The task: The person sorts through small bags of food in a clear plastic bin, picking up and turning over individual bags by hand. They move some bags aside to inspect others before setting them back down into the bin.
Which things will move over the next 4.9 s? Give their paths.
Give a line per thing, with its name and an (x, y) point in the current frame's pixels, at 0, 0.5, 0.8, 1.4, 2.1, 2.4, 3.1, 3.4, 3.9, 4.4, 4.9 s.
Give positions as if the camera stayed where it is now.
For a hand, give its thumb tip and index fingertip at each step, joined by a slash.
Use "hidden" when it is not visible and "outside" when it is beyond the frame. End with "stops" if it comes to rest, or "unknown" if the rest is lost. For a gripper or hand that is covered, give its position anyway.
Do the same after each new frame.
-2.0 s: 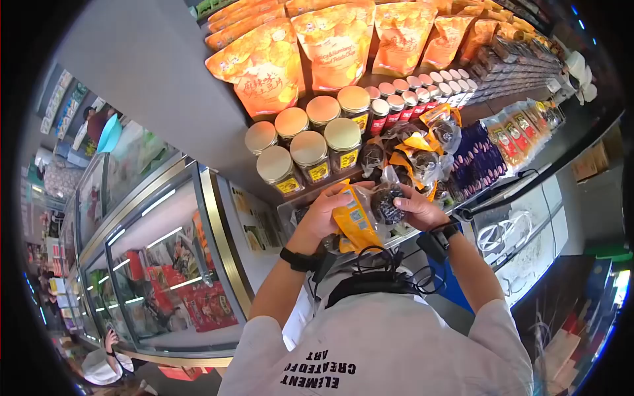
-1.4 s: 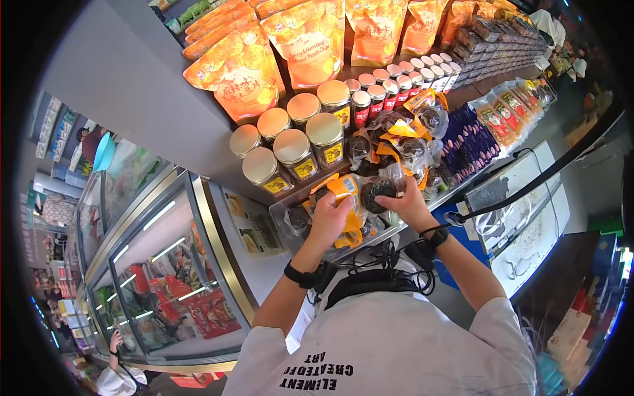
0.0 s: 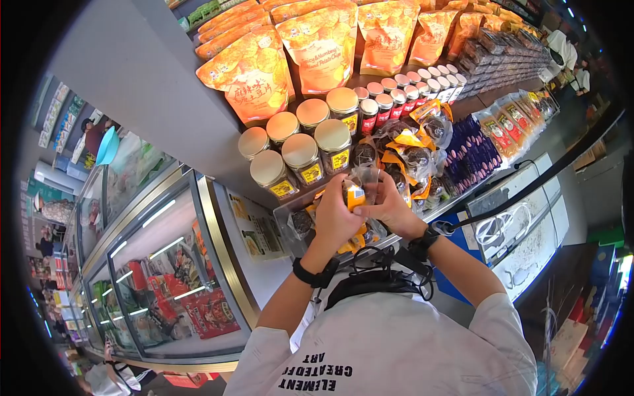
clear and orange bag of dark round food: (358, 189) (341, 192) (334, 189) (326, 195) (316, 202) (334, 200) stops
left hand: (361, 203)/(345, 179) (341, 195)/(330, 187) (333, 187)/(324, 184) (324, 186)/(323, 180) (322, 200)/(316, 195) (324, 232)/(307, 224) (315, 238)/(308, 217) (319, 248)/(326, 238) (324, 248)/(333, 241) (323, 249)/(331, 244) (316, 253)/(321, 249)
right hand: (358, 210)/(366, 173) (347, 216)/(349, 180) (349, 201)/(346, 186) (333, 212)/(332, 184) (329, 213)/(320, 196) (421, 166)/(415, 160) (468, 237)/(465, 235) (473, 247)/(470, 246) (462, 289)/(460, 288) (455, 301)/(453, 299) (443, 315)/(440, 315)

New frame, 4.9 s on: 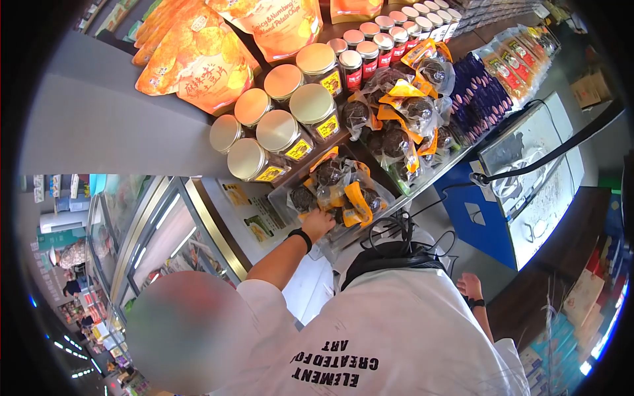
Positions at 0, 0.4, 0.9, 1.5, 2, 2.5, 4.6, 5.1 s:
clear and orange bag of dark round food: (332, 214) (334, 210) (327, 198) (326, 166) (319, 173) (361, 209) (416, 162) (328, 217)
left hand: (324, 228)/(328, 224) (327, 220)/(327, 220) (325, 218)/(323, 207) (334, 179)/(327, 163) (338, 196)/(323, 168) (375, 211)/(358, 196) (430, 179)/(404, 163) (333, 237)/(323, 222)
right hand: (464, 275)/(461, 274) (462, 278)/(459, 278) (463, 259)/(460, 257) (472, 273)/(470, 272) (488, 236)/(485, 234) (524, 126)/(514, 116) (417, 160)/(398, 166) (327, 196)/(321, 208)

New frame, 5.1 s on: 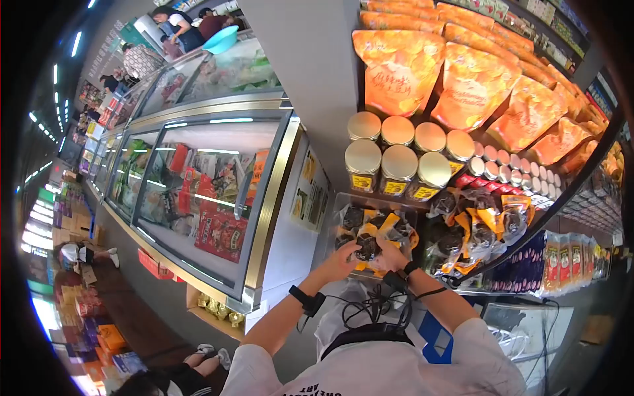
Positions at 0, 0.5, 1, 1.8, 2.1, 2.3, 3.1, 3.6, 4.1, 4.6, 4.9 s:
clear and orange bag of dark round food: (387, 231) (387, 231) (377, 232) (383, 229) (385, 226) (395, 222) (386, 233) (365, 230) (360, 244) (351, 257) (348, 255)
clear and orange bag of dark round food: (367, 247) (349, 240) (346, 237) (340, 235) stops
left hand: (357, 263)/(360, 247) (348, 248)/(354, 231) (344, 257)/(352, 237) (320, 263)/(327, 249) (313, 257)/(315, 242) (326, 241)/(327, 225) (386, 240)/(381, 225) (372, 239)/(355, 219) (361, 250)/(350, 229) (350, 240)/(349, 235) (345, 235)/(346, 241)
right hand: (378, 234)/(365, 237) (351, 244)/(351, 240) (382, 224)/(390, 220) (388, 224)/(389, 211) (392, 225)/(396, 210) (402, 220)/(399, 212) (406, 230)/(409, 223) (365, 230)/(376, 225) (359, 242)/(361, 234) (349, 257)/(351, 242) (345, 256)/(345, 242)

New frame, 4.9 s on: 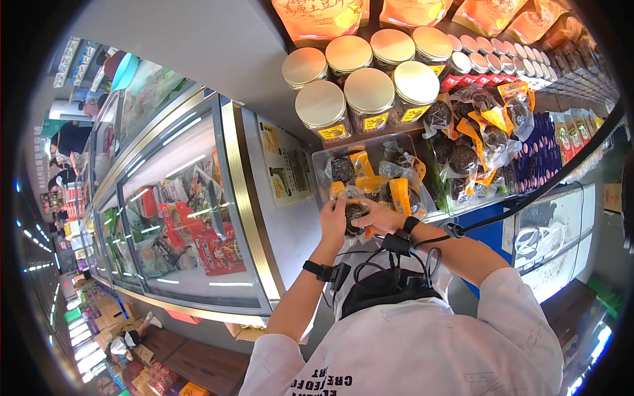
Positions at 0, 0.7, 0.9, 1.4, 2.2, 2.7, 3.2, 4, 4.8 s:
clear and orange bag of dark round food: (404, 195) (404, 195) (404, 195) (399, 192) (402, 181) (392, 188) (388, 187) (393, 180) (390, 168)
left hand: (342, 198)/(346, 203) (348, 211)/(352, 189) (351, 217)/(351, 196) (353, 220)/(351, 195) (386, 196)/(377, 174) (360, 186)/(371, 171) (377, 183)/(368, 186) (384, 179)/(382, 162) (386, 182)/(379, 151)
right hand: (353, 223)/(346, 204) (347, 218)/(345, 197) (352, 219)/(349, 196) (403, 194)/(416, 192) (415, 176)/(410, 174) (420, 176)/(408, 170) (397, 184)/(404, 194) (402, 179)/(406, 188) (390, 175)/(384, 171)

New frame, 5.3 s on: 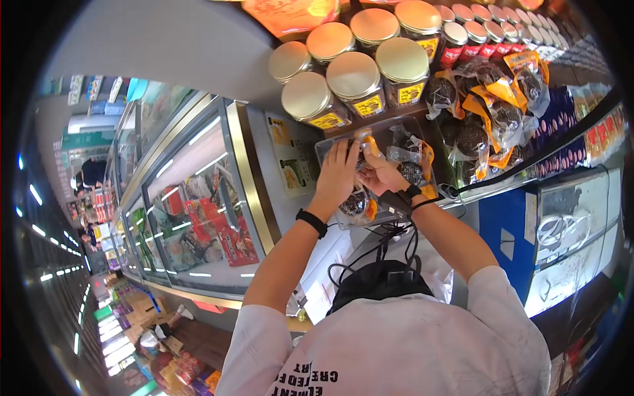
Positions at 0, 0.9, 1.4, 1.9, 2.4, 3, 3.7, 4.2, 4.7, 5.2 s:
clear and orange bag of dark round food: (356, 204) (356, 204) (356, 204) (363, 196) (357, 195) (348, 190) (348, 190) (348, 190) (363, 186) (363, 184)
clear and orange bag of dark round food: (365, 154) (355, 146) (351, 150) (352, 152) (344, 154) (354, 150) (345, 150) (364, 145) (382, 142) (381, 144)
left hand: (351, 170)/(357, 142) (351, 177)/(352, 154) (360, 186)/(356, 165) (369, 198)/(361, 175) (365, 200)/(357, 178) (333, 183)/(331, 177) (346, 177)/(342, 172) (348, 179)/(332, 169) (376, 191)/(366, 170) (377, 190)/(367, 171)
right hand: (366, 150)/(363, 154) (362, 162)/(362, 142) (348, 154)/(356, 147) (350, 156)/(358, 147) (343, 159)/(351, 144) (359, 156)/(365, 141) (352, 157)/(358, 140) (382, 142)/(380, 135) (400, 138)/(399, 134) (395, 145)/(401, 132)

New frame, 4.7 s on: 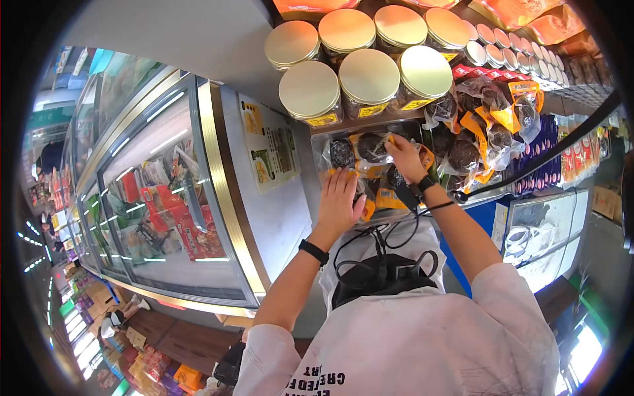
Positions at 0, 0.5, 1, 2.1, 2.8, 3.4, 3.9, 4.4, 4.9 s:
clear and orange bag of dark round food: (359, 197) (358, 194) hidden (358, 206) (359, 203) (357, 207) stops
clear and orange bag of dark round food: (394, 184) (394, 184) (394, 184) (402, 185) (398, 177) (423, 196) (402, 178) (421, 167) (423, 190)
right hand: (390, 142)/(388, 137) (379, 146)/(387, 133) (375, 160)/(362, 141) (414, 190)/(419, 187) (404, 190)/(410, 195) (441, 176)/(440, 183) (432, 186)/(434, 161) (419, 184)/(428, 160) (423, 207)/(426, 164)

